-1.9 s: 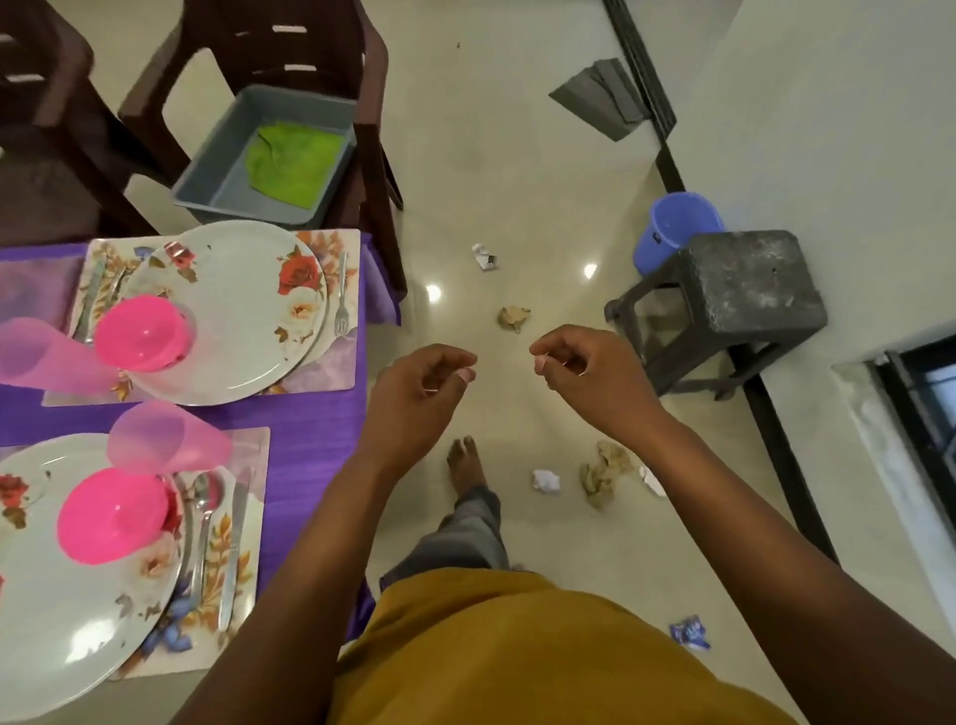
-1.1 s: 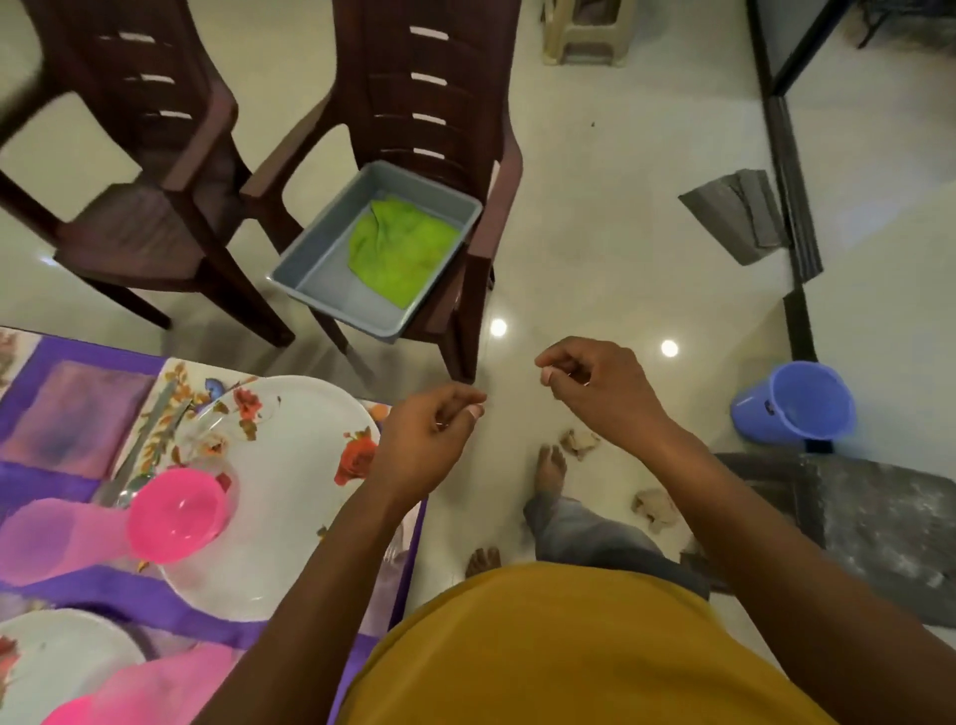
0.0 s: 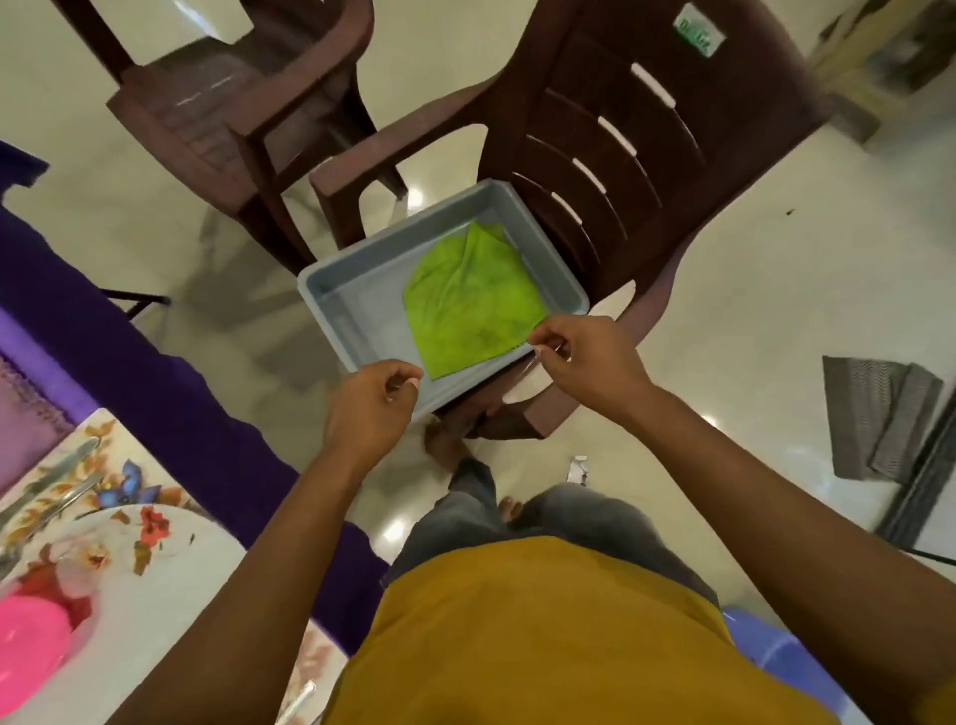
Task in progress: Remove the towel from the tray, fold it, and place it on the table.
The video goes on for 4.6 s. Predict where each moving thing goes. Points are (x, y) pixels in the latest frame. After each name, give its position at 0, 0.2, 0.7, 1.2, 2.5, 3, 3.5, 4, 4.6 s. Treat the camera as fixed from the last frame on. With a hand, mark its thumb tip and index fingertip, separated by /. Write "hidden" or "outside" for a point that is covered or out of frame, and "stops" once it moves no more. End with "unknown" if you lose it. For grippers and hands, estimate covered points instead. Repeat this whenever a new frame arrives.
green towel: (471, 302) (471, 302) (471, 302) (467, 293) (466, 293) (468, 266) (413, 298) (287, 478) (207, 560)
left hand: (412, 379)/(425, 373) (423, 351)/(432, 348) (448, 332)/(439, 325) (415, 310)/(411, 301) (419, 312)/(417, 311) (387, 285)/(390, 267) (276, 319)/(290, 343) (170, 600)/(89, 575) (271, 724)/(110, 694)
right hand: (542, 349)/(532, 342) (530, 310)/(522, 309) (510, 279)/(507, 277) (510, 273)/(505, 267) (515, 273)/(517, 275) (522, 210)/(508, 207) (428, 177)/(446, 189) (376, 385)/(335, 346) (114, 575)/(28, 518)

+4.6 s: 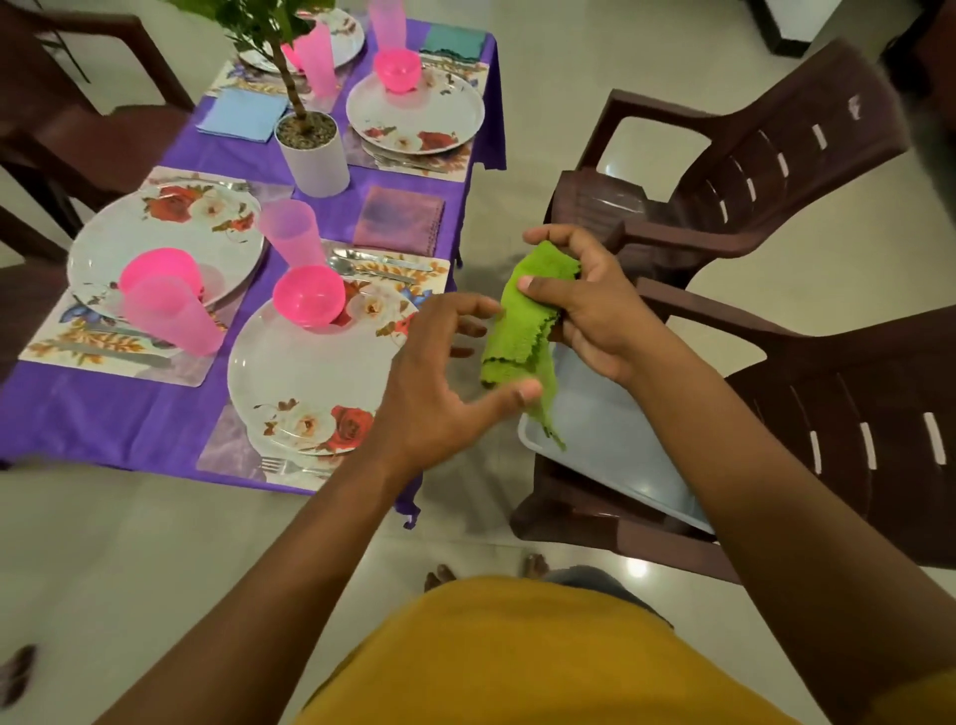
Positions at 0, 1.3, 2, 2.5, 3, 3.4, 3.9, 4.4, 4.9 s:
green towel: (526, 326) (554, 331) (535, 377) (527, 386) (532, 378) (545, 370) (546, 355) (555, 353) (546, 353)
left hand: (539, 377)/(497, 310) (541, 348)/(531, 341) (517, 365)/(496, 366) (494, 363)/(465, 333) (484, 379)/(502, 356) (495, 390)/(517, 336) (501, 391)/(518, 357) (498, 389)/(505, 365) (489, 370)/(493, 354)
right hand: (518, 287)/(523, 243) (559, 282)/(576, 252) (594, 294)/(589, 269) (590, 301)/(582, 293) (583, 292)/(576, 292) (583, 282)/(573, 281) (586, 278)/(573, 275) (583, 272)/(572, 267) (584, 269)/(575, 266)

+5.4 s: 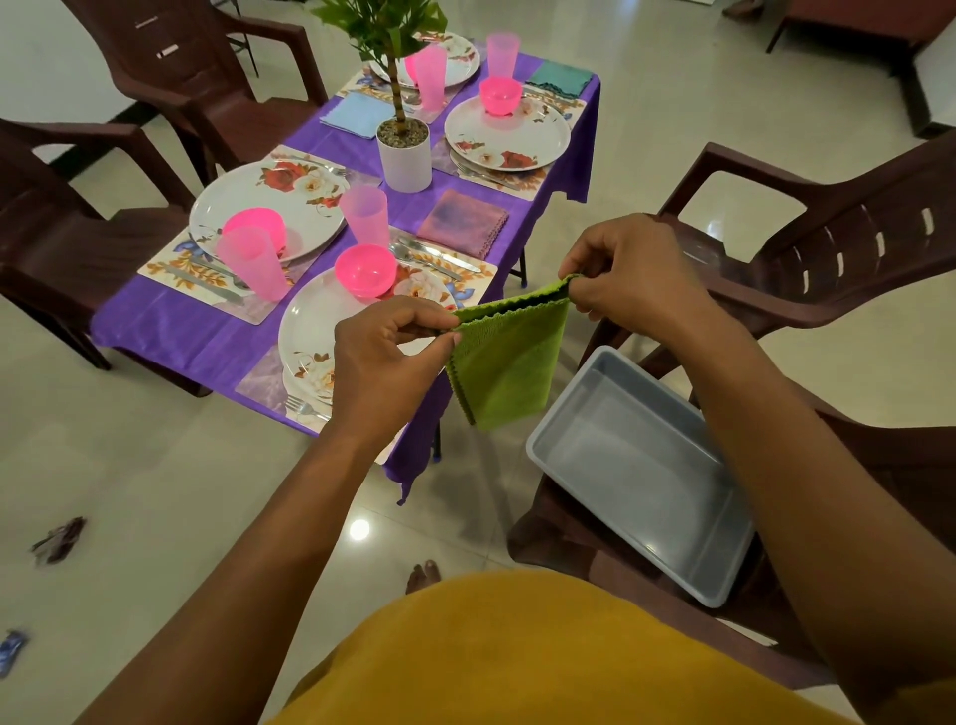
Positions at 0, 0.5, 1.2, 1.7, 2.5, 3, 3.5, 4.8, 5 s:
green towel: (506, 356) (496, 350) (498, 349) (493, 354) (368, 425) (188, 437) (174, 434) outside outside
left hand: (456, 328)/(452, 314) (444, 319)/(437, 305) (430, 330)/(432, 295) (409, 307)/(419, 306) (271, 374)/(341, 356) (98, 394)/(170, 378) (111, 403)/(159, 405) outside outside
right hand: (576, 285)/(565, 279) (578, 286)/(572, 277) (565, 311)/(558, 292) (539, 265)/(542, 263) (381, 279)/(377, 279) (246, 353)/(235, 381) (179, 380)/(191, 369) (50, 214)/(37, 198) (9, 191)/outside

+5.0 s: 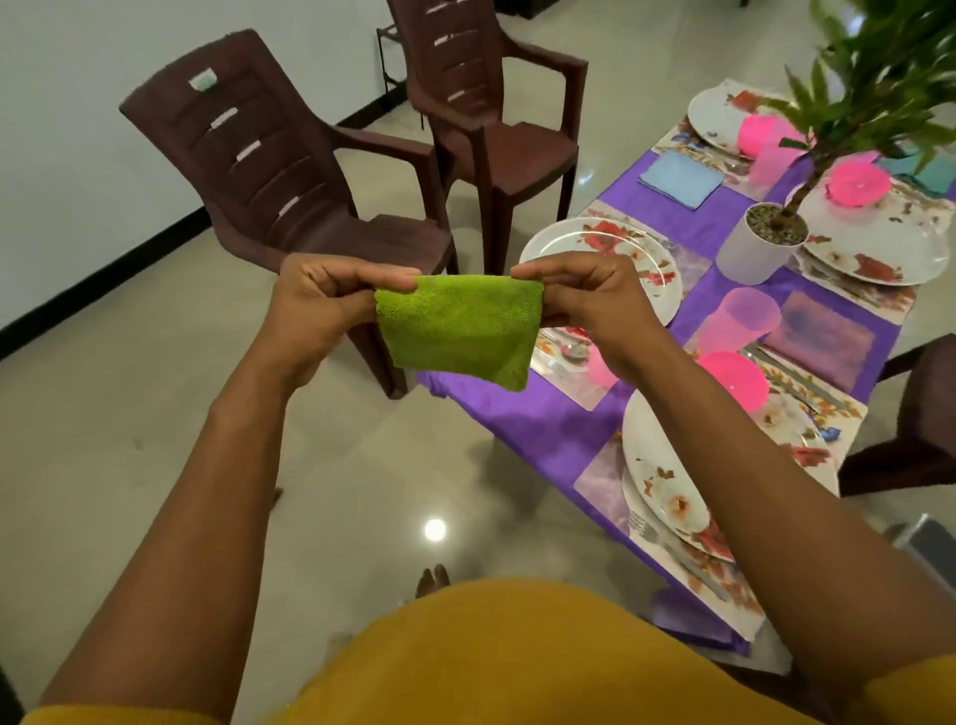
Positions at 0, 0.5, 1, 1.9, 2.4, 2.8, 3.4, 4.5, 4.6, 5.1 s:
green towel: (460, 327) (428, 293) (447, 241) (439, 233) (402, 236) (410, 225) (440, 240) (435, 212) stops
left hand: (390, 300)/(400, 266) (359, 237)/(380, 241) (408, 230)/(416, 176) (410, 218)/(412, 180) (376, 224)/(376, 201) (382, 262)/(385, 244) (414, 233)/(424, 214) (413, 185)/(422, 172) (411, 182)/(421, 168) (421, 185)/(436, 151)
right hand: (539, 293)/(521, 271) (511, 261)/(492, 252) (491, 235)/(500, 194) (477, 246)/(479, 254) (436, 229)/(436, 241) (417, 219)/(429, 216) (458, 222)/(444, 214) (478, 237)/(480, 229) (475, 236)/(480, 229) (452, 249)/(463, 207)

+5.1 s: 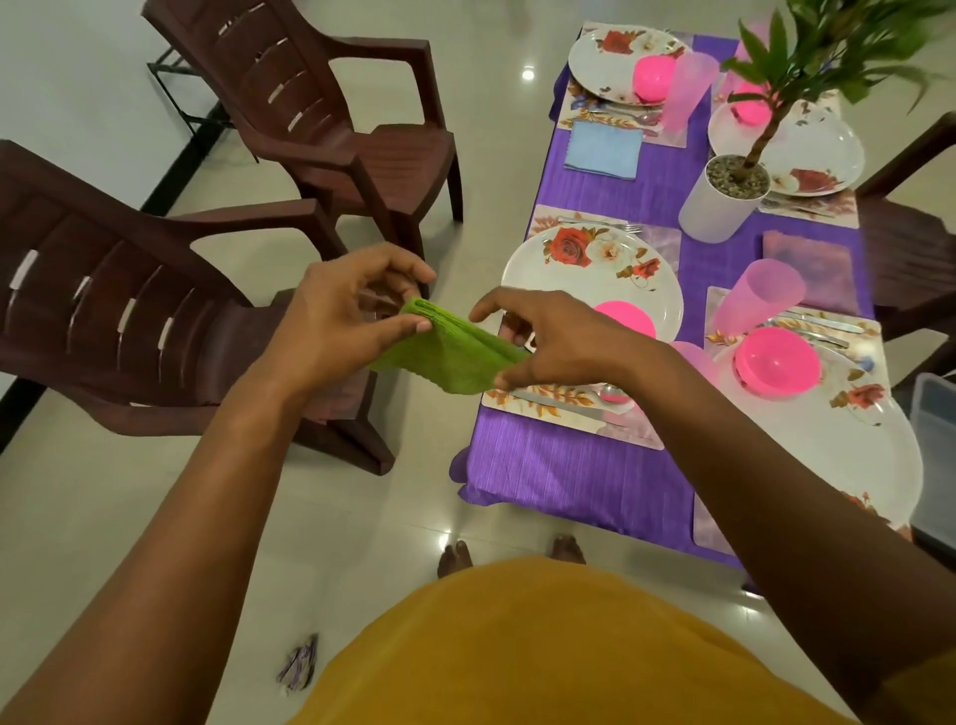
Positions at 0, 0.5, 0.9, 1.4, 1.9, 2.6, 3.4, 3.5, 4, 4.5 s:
green towel: (448, 350) (490, 386) (495, 381) (488, 402) (543, 436) (554, 458) stops
left hand: (429, 328)/(432, 278) (455, 385)/(465, 365) (458, 350)/(467, 335) (472, 298)/(507, 368) (515, 435)/(521, 405) (523, 478)/(528, 417) (525, 480)/(529, 412) (525, 481)/(528, 413) (524, 480)/(525, 412) (507, 514)/(517, 468)
right hand: (492, 381)/(474, 319) (488, 341)/(466, 348) (541, 386)/(534, 353) (515, 386)/(519, 389) (584, 436)/(603, 373) (586, 485)/(594, 425) (569, 442)/(568, 434) (570, 437)/(569, 436) (583, 453)/(579, 458) (568, 528)/(580, 488)

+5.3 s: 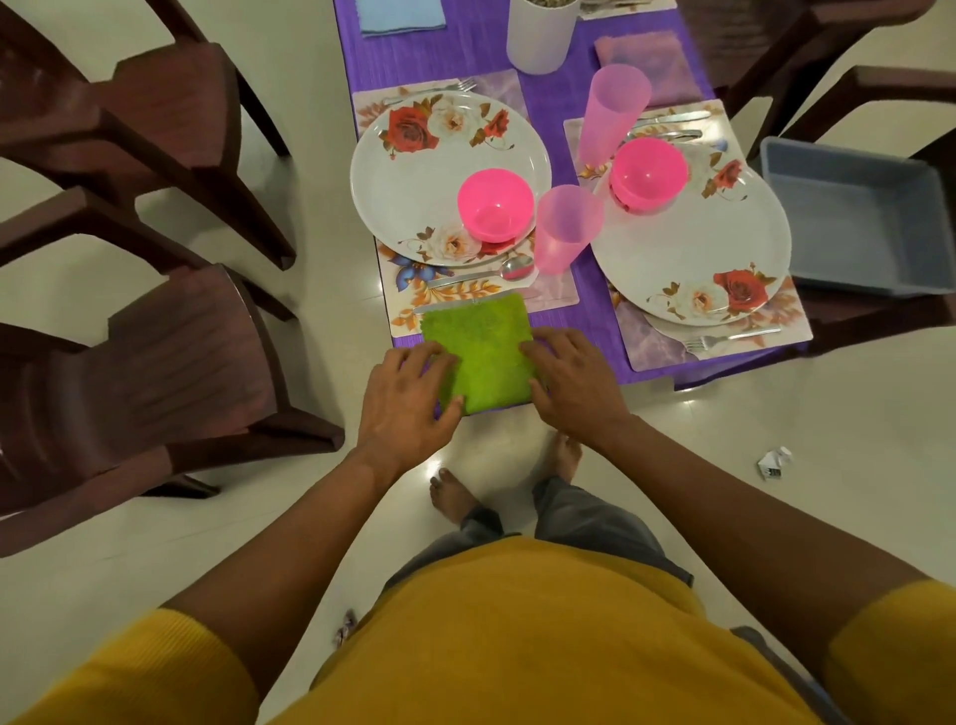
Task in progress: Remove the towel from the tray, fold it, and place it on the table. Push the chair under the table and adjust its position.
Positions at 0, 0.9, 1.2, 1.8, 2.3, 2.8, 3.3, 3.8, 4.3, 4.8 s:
green towel: (481, 353) (508, 363) (508, 363) hidden hidden hidden hidden hidden hidden hidden
brown plastic armchair: (889, 309) (889, 309) (889, 309) (889, 309) (889, 309) outside outside outside outside outside
left hand: (459, 400)/(447, 363) (741, 372)/(760, 367) (899, 364)/(916, 364) outside outside outside outside outside (930, 379)/(903, 358) outside
right hand: (537, 383)/(533, 353) (820, 373)/(805, 367) outside outside outside outside outside outside outside/(946, 355) outside

